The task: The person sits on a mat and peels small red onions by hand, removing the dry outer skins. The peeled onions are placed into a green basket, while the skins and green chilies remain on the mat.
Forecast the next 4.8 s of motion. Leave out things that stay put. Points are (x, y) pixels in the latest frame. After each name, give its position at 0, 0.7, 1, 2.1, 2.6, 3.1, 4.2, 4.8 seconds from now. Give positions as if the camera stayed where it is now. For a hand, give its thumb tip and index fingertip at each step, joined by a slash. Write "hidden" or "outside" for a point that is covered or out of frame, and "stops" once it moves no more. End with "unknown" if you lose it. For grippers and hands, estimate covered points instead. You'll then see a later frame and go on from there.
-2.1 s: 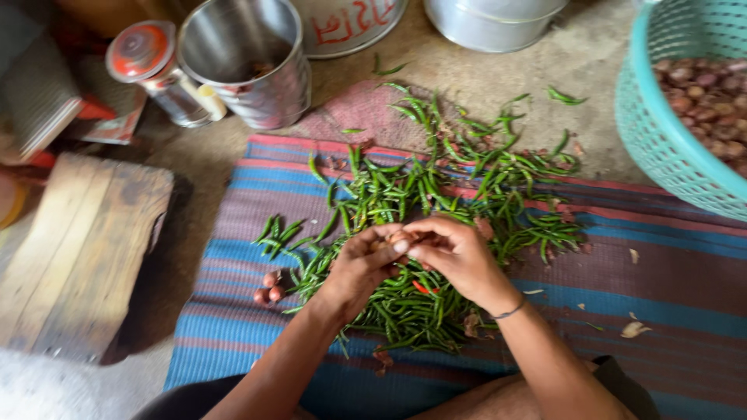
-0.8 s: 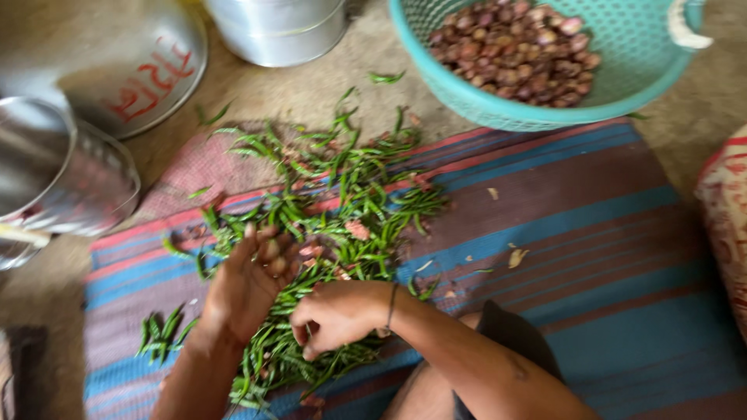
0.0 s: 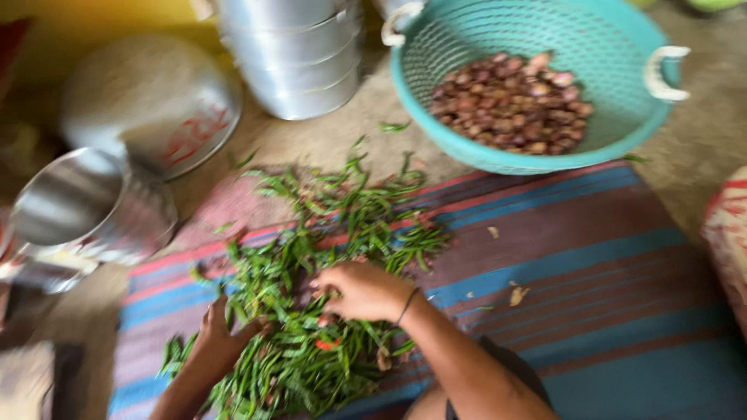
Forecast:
pile of green chilies: (301, 280) (301, 286) (301, 275) (308, 271) (314, 277) (325, 254) stops
left hand: (268, 324)/(225, 293) (274, 397)/(225, 350) (288, 379)/(252, 333) (258, 367)/(255, 349) (322, 409)/(328, 392) (334, 346)/(328, 311) outside outside
right hand: (328, 310)/(324, 296) (334, 332)/(335, 285) (316, 381)/(298, 323) (337, 297)/(355, 264) (352, 382)/(357, 374) (355, 324)/(348, 296) (355, 341)/(363, 358) outside

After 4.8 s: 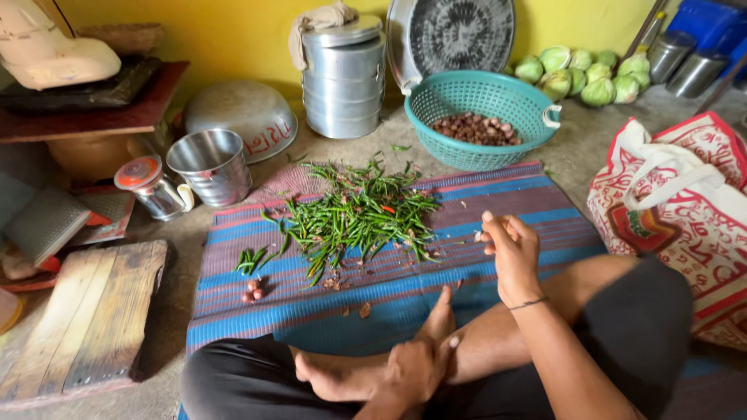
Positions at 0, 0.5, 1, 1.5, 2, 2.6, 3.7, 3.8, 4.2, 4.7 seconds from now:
left hand: (452, 334)/(433, 330) (430, 343)/(409, 345) (402, 320)/(395, 322) (329, 272)/(312, 247) (319, 270)/(318, 243) (349, 256)/(349, 243) (325, 218)/(325, 215) (325, 219)/(327, 214) (330, 224)/(331, 214) (328, 244)/(326, 229)
right hand: (482, 214)/(481, 226) (422, 222)/(425, 229) (374, 230)/(378, 232) (335, 263)/(343, 244) (322, 269)/(314, 256) (351, 253)/(345, 250) (375, 206)/(373, 203) stops

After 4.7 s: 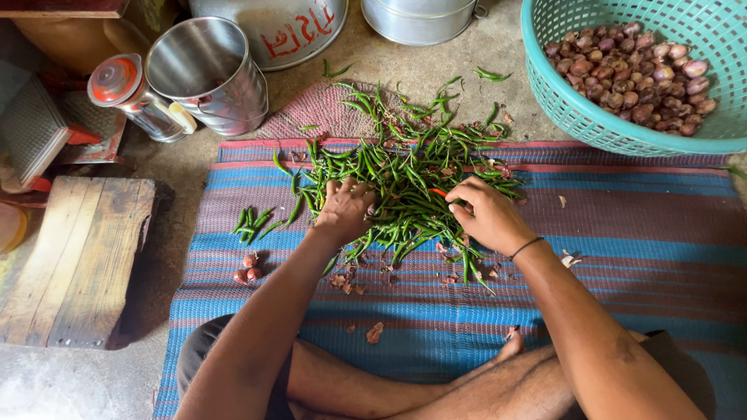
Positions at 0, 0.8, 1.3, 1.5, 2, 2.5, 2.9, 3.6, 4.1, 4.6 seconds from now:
small purple-red onion: hidden (391, 209) (434, 217) (442, 223) (447, 222) (448, 224) (449, 223) (458, 218) (452, 211) (450, 213)
left hand: (369, 226)/(371, 201) (392, 217)/(385, 202) (429, 230)/(423, 203) (439, 237)/(431, 206) (442, 238)/(438, 209) (441, 238)/(440, 215) (444, 236)/(442, 209) (451, 228)/(453, 207) (451, 225)/(445, 201) (453, 227)/(440, 199)
right hand: (451, 210)/(451, 201) (438, 211)/(435, 198) (460, 233)/(446, 205) (460, 237)/(448, 213) (466, 223)/(457, 213) (465, 226)/(456, 212) (462, 231)/(455, 216) (469, 225)/(465, 211) (465, 220)/(465, 209) (464, 228)/(469, 223)

